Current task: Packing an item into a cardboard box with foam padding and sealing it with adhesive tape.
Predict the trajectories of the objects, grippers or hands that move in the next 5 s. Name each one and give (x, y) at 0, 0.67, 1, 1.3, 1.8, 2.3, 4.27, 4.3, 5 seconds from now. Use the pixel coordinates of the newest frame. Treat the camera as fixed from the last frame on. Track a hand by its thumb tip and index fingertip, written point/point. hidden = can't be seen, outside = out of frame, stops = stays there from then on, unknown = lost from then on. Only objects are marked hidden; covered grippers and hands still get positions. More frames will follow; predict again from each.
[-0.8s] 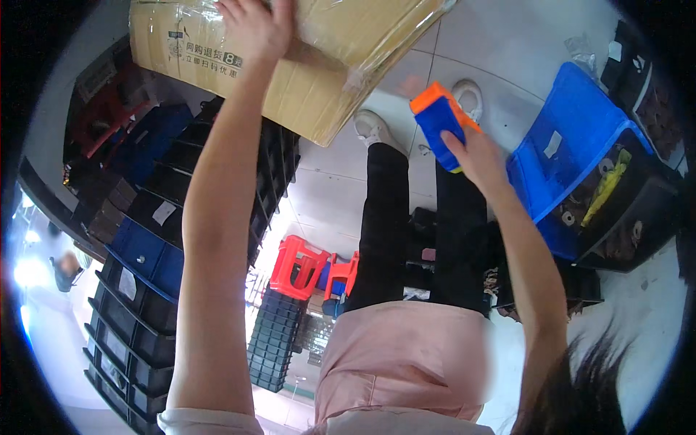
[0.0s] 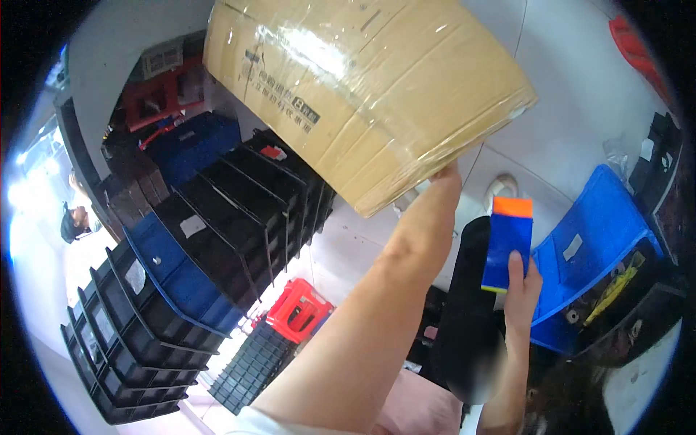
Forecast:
taped cardboard box with black print: (364, 92) (370, 69) (404, 63) (383, 47) (327, 24) (332, 47) stops
blue and orange tape dispenser: (508, 244) (559, 310) (526, 335) (518, 327) (542, 368) (530, 372) (108, 148) (105, 149) (92, 163)
left hand: (468, 175)/(490, 168) (291, 10)/outside outside outside/(240, 6) (446, 161)/(464, 137) (422, 291)/(421, 271) (107, 144)/(117, 152) (101, 146)/(108, 157) (330, 216)/(317, 203)
right hand: (519, 254)/(516, 255) (562, 322)/(556, 326) (507, 369)/(528, 354) (509, 348)/(515, 344) outside/(510, 422) (512, 419)/(533, 395) outside/(415, 432) (412, 434)/(409, 430) (411, 365)/(438, 342)

